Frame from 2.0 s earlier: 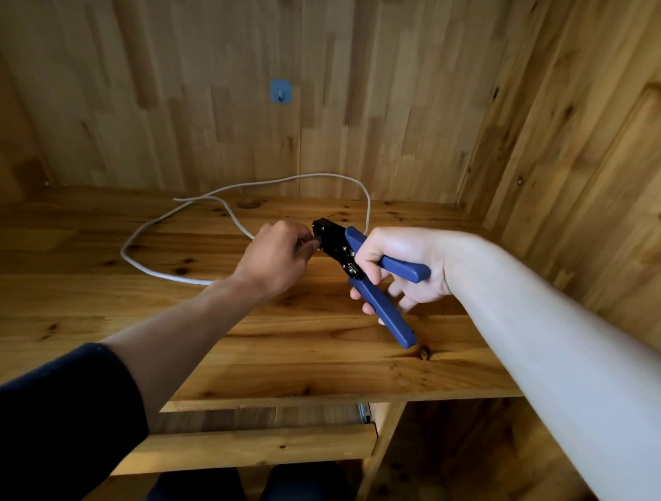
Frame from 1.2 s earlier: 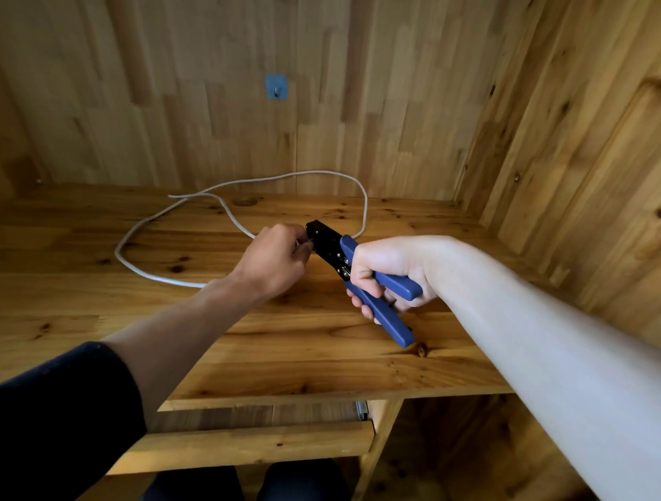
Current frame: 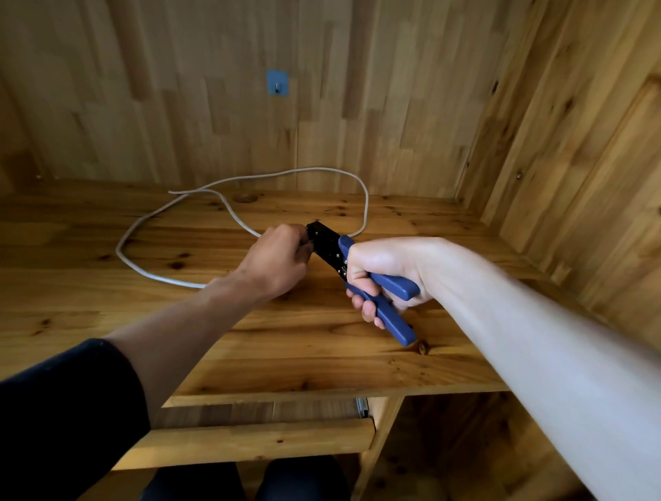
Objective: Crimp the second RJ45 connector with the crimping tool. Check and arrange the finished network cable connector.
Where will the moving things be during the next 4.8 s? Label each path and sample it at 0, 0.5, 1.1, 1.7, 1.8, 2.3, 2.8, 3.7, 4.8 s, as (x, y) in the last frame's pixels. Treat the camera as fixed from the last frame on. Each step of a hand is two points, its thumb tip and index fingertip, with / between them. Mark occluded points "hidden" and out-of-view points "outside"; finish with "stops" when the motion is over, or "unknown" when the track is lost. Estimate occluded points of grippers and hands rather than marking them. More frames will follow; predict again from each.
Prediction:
blue-handled crimping tool: (344, 271) (343, 268) (344, 273) (360, 260) (373, 255) (389, 268) (410, 266) stops
clear RJ45 connector: hidden hidden hidden (317, 240) (312, 239) (321, 256) (317, 275) (313, 274) (315, 265)
left hand: (308, 245)/(308, 256) (307, 241)/(308, 252) (306, 247)/(307, 257) (310, 240)/(308, 250) (307, 242)/(306, 253) (315, 259)/(317, 273) (305, 276)/(305, 294) (301, 275)/(299, 289) (307, 273)/(306, 274)
right hand: (376, 297)/(357, 296) (372, 295)/(353, 301) (372, 297)/(356, 295) (378, 279)/(358, 273) (381, 276)/(367, 274) (368, 283)/(405, 270) (346, 264)/(362, 244) (309, 277)/(314, 291) (308, 265)/(309, 274)

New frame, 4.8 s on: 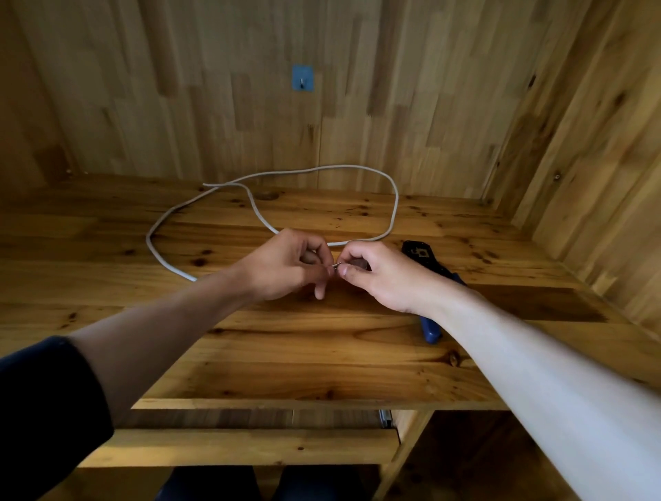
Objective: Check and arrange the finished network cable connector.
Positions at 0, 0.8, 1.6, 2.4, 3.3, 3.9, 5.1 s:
left hand: (331, 273)/(330, 275) (335, 271)/(335, 269) (336, 268)/(334, 269) (341, 265)/(336, 264) (337, 262)/(332, 269) (340, 261)/(334, 264) (342, 258)/(337, 262)
right hand: (333, 266)/(333, 275) (340, 261)/(339, 268) (339, 263)/(340, 267) (344, 256)/(344, 262) stops

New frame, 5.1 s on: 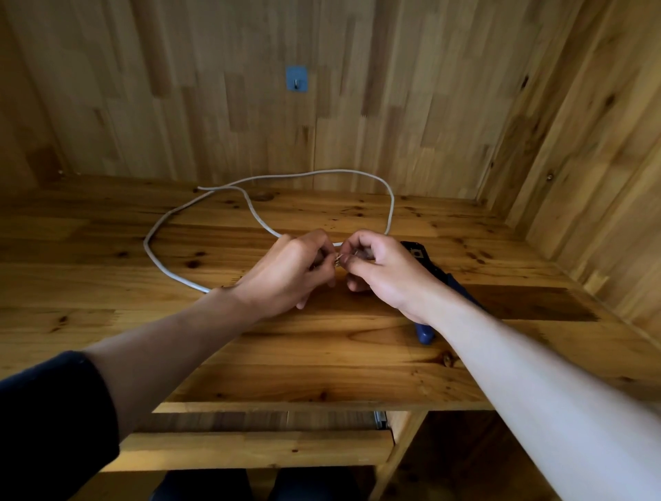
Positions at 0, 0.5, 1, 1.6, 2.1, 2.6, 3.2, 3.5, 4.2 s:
left hand: (336, 259)/(331, 263) (336, 259)/(334, 263) (334, 258)/(337, 266) (337, 265)/(334, 279) (336, 263)/(336, 274) (333, 267)/(343, 275) (329, 266)/(334, 283) (334, 263)/(336, 276) (333, 264)/(329, 265)
right hand: (338, 255)/(338, 260) (337, 253)/(337, 260) (339, 255)/(339, 263) (351, 268)/(343, 264) (350, 266)/(343, 264) (350, 259)/(343, 262) (344, 266)/(334, 272) (346, 263)/(340, 266) (345, 258)/(338, 263)

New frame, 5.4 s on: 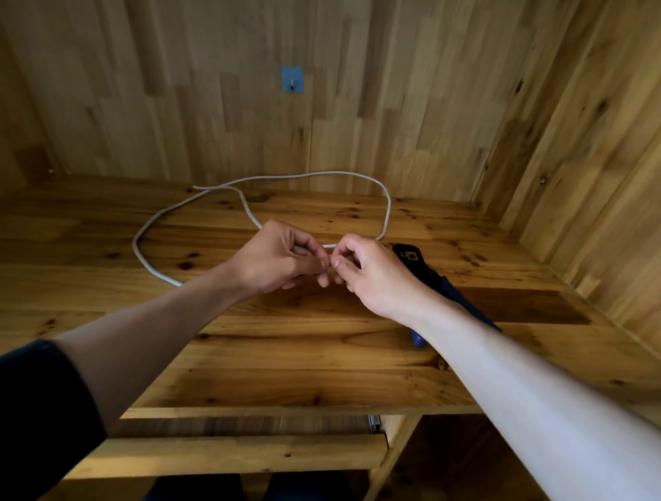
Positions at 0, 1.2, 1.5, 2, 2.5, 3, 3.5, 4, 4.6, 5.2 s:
clear RJ45 connector: hidden hidden hidden (347, 263) (336, 262) (335, 260) (334, 264) stops
left hand: (325, 266)/(326, 269) (327, 270)/(326, 278) (323, 269)/(323, 277) (322, 263)/(320, 274) (325, 261)/(322, 271) (326, 261)/(325, 272) (327, 264)/(326, 274) (328, 273)/(310, 293) (320, 275)/(320, 292) (324, 273)/(324, 289)
right hand: (329, 256)/(329, 267) (326, 259)/(333, 276) (335, 258)/(330, 274) (345, 270)/(330, 254) (341, 268)/(327, 255) (341, 261)/(326, 253) (339, 260)/(325, 252) (342, 261)/(326, 251) (340, 265)/(326, 257) (342, 262)/(325, 262)

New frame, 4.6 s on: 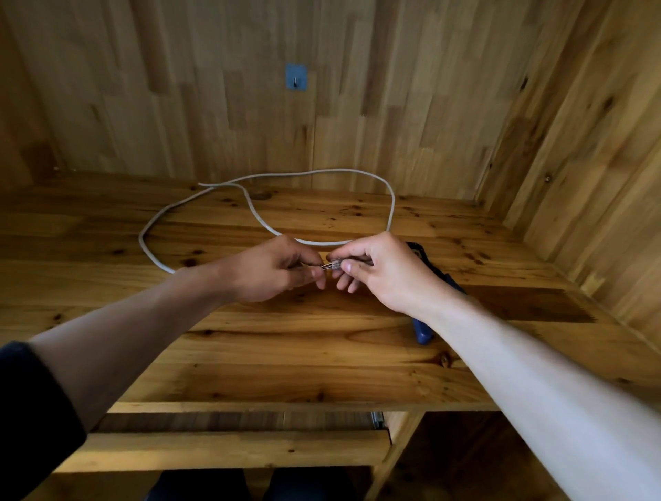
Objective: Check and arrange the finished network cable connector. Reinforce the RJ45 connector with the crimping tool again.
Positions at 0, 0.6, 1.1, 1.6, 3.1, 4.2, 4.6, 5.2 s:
blue-handled crimping tool: (434, 270) (434, 270) (434, 270) (434, 270) (434, 270) (434, 270) (434, 270) (412, 287)
clear RJ45 connector: (336, 265) (336, 264) (338, 261) (340, 260) (334, 267) (343, 269) (349, 263) (349, 253)
left hand: (323, 272)/(323, 289) (327, 270)/(328, 286) (327, 265)/(336, 270) (328, 265)/(335, 268) (326, 271)/(332, 286) (336, 273)/(334, 284) (348, 263)/(350, 267) (349, 250)/(351, 256)
right hand: (344, 262)/(329, 255) (345, 260)/(329, 259) (347, 257)/(330, 253) (349, 256)/(333, 246) (340, 262)/(326, 258) (344, 269)/(336, 261) (383, 275)/(401, 266) (382, 276)/(408, 281)

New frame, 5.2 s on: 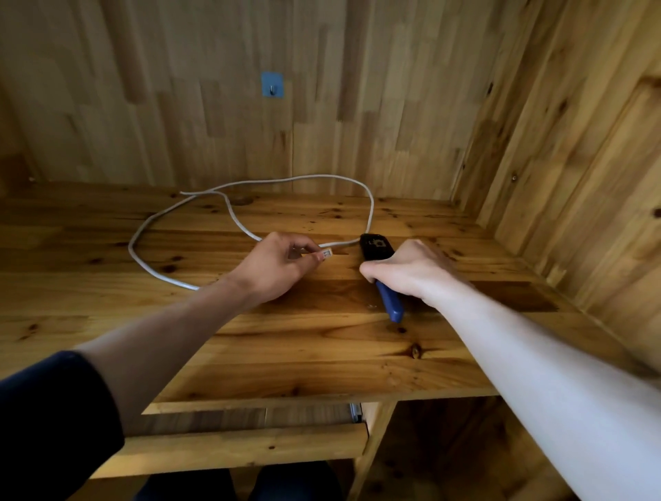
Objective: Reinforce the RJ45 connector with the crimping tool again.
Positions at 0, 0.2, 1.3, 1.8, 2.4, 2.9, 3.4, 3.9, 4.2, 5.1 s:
blue-handled crimping tool: (384, 284) (386, 251) (349, 265) (352, 278) (348, 276) (347, 275) (342, 278) (343, 284) (345, 284) (341, 280)
clear RJ45 connector: (324, 254) (320, 243) (314, 239) (316, 248) (315, 249) (312, 248) hidden hidden hidden hidden
left hand: (324, 251)/(327, 257) (319, 243)/(323, 247) (311, 239)/(312, 241) (310, 249)/(314, 251) (312, 247)/(315, 252) (311, 250)/(310, 256) (306, 256)/(311, 259) (303, 263)/(308, 267) (304, 260)/(309, 264) (303, 257)/(307, 261)
right hand: (357, 275)/(383, 279) (364, 225)/(368, 250) (378, 282)/(347, 287) (378, 297)/(352, 291) (373, 290)/(351, 288) (373, 290)/(348, 289) (376, 297)/(350, 301) (371, 305)/(354, 305) (369, 299)/(348, 309) (367, 295)/(348, 307)

